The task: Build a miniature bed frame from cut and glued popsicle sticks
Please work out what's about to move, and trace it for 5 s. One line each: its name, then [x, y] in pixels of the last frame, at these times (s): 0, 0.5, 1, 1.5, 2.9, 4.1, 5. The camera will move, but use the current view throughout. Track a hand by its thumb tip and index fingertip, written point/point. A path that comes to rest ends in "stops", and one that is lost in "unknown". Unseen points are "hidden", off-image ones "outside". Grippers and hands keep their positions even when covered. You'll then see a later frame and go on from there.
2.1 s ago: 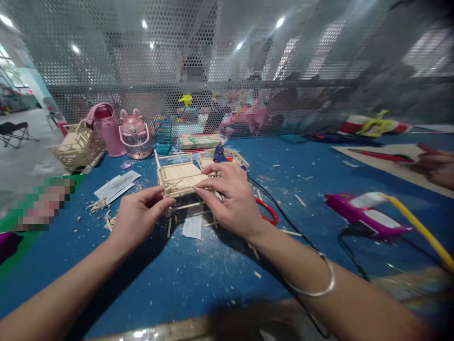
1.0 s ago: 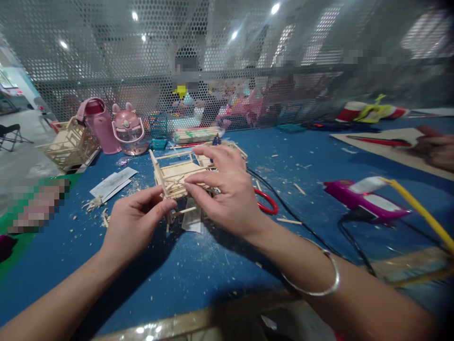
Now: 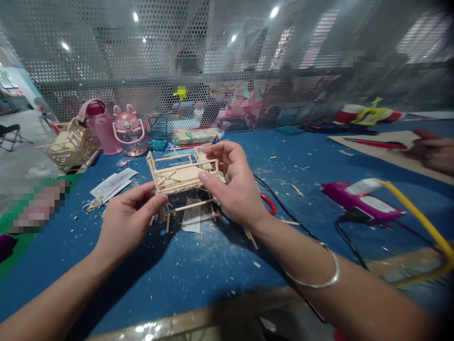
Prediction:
miniature wooden stick bed frame: [184, 183] [182, 183] [180, 185] [173, 185] stops
left hand: [168, 195]/[168, 186] [158, 190]/[158, 183] [159, 196]/[161, 188] stops
right hand: [201, 174]/[209, 150] [200, 177]/[203, 152] [183, 170]/[169, 137] [175, 178]/[162, 143] [183, 185]/[173, 177] [181, 184]/[173, 179] [183, 180]/[175, 178]

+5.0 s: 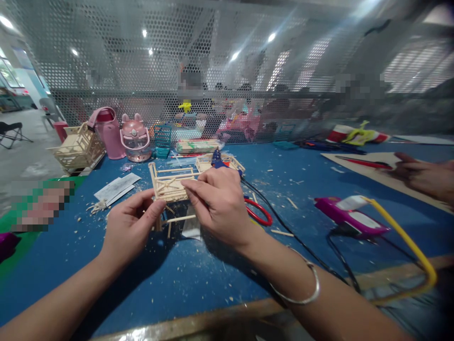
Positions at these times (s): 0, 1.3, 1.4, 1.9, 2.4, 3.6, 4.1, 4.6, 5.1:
miniature wooden stick bed frame: [177, 191] [177, 191] [177, 191] [178, 193] [178, 193] [186, 195] [186, 194] [189, 195] [195, 188]
left hand: [165, 200]/[165, 192] [165, 200]/[165, 192] [165, 200]/[166, 192] [167, 202]/[168, 195] [166, 202]/[167, 194] [172, 209]/[174, 197] [172, 208]/[172, 197] [170, 210]/[170, 198] [163, 206]/[159, 190]
right hand: [189, 189]/[181, 186] [187, 191]/[178, 185] [187, 190]/[178, 186] [188, 187]/[184, 183] [186, 190]/[179, 187] [195, 194]/[190, 183] [191, 195]/[190, 184] [204, 181]/[211, 201] [214, 165]/[224, 190]

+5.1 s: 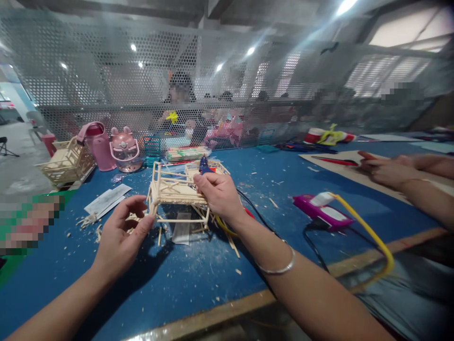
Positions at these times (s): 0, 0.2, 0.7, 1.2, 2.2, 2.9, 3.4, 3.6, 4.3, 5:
miniature wooden stick bed frame: [179, 195] [176, 201] [175, 201] [170, 202] [170, 201] [170, 201] [169, 198] stops
left hand: [150, 214]/[147, 200] [154, 221]/[155, 203] [154, 220]/[158, 204] [155, 218]/[151, 204] [157, 222]/[159, 206] [157, 221]/[159, 205] [151, 212]/[151, 198] [148, 209]/[146, 196] unknown
right hand: [193, 174]/[205, 195] [186, 184]/[201, 203] [187, 185]/[192, 199] [186, 202]/[180, 198] [178, 201]/[178, 202] [178, 198]/[177, 202] [186, 196]/[183, 189] [186, 187]/[190, 177] [178, 193]/[176, 194] [180, 189]/[179, 191]

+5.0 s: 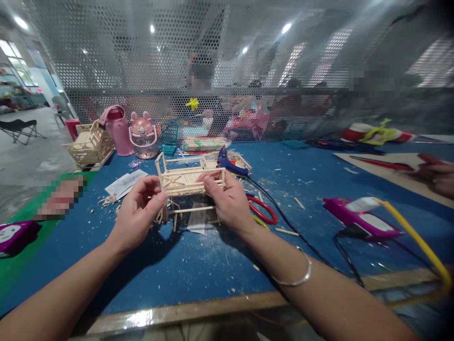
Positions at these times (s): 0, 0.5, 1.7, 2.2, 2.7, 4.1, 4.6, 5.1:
miniature wooden stick bed frame: [187, 185] [187, 173] [166, 155] [167, 156] [180, 167] stops
left hand: [166, 192]/[164, 181] [168, 190]/[170, 182] [159, 162]/[154, 158] [157, 165]/[155, 159] [170, 183]/[172, 178] [115, 229]/[110, 235] [147, 238]/[147, 246] [155, 221]/[153, 229]
right hand: [204, 177]/[201, 180] [207, 172]/[205, 164] [191, 182]/[190, 186] [178, 186]/[179, 183] [215, 217]/[215, 215] [207, 205]/[206, 209] [202, 209]/[200, 211] [204, 204]/[202, 207]

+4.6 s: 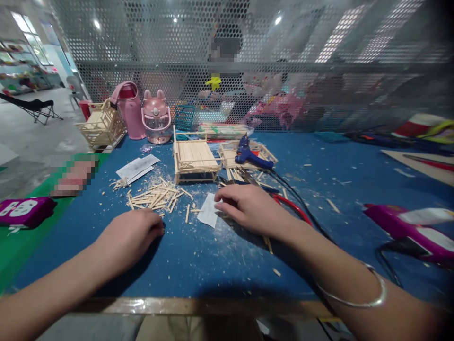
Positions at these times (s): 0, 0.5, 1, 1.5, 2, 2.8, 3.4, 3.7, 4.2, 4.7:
blue-handled cutting pliers: [223, 184] [223, 184] [223, 184] [223, 184] [223, 184] [223, 184] [233, 194] [235, 192] [238, 194] [259, 163]
short cut wooden stick: hidden hidden hidden hidden hidden hidden hidden hidden [178, 193] [188, 194]
left hand: [158, 228]/[157, 236] [166, 211]/[164, 219] [168, 199]/[167, 209] [150, 182]/[148, 180] [142, 205]/[142, 210] [162, 197]/[153, 204] [180, 206]/[178, 213] [180, 203]/[174, 211] [183, 195]/[181, 194] [185, 198]/[185, 197]
right hand: [219, 204]/[215, 205] [222, 199]/[219, 201] [224, 196]/[223, 199] [221, 197]/[218, 201] [228, 190]/[228, 194] [289, 205]/[283, 203] [242, 206]/[247, 204] [257, 206]/[251, 204] [258, 212]/[260, 213] [273, 178]/[286, 182]

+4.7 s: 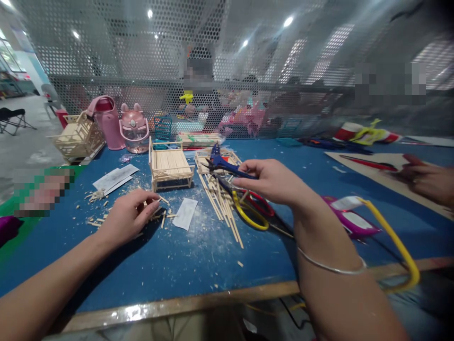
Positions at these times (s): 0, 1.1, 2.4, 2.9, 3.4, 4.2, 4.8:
blue-handled cutting pliers: [220, 168] [190, 164] [191, 158] [243, 122] hidden hidden hidden
short cut wooden stick: [162, 199] [156, 172] [201, 199] hidden hidden [200, 188] [194, 202]
left hand: [158, 203]/[160, 202] [151, 166]/[156, 169] [205, 201]/[210, 215] [182, 201]/[186, 213] [154, 187]/[157, 198] [115, 204]/[130, 200] [150, 198]/[153, 189]
right hand: [231, 180]/[242, 183] [209, 179]/[217, 183] [200, 177]/[204, 186] [263, 148]/[256, 161] [226, 192]/[233, 199] [200, 173]/[206, 187] [188, 186]/[198, 201]

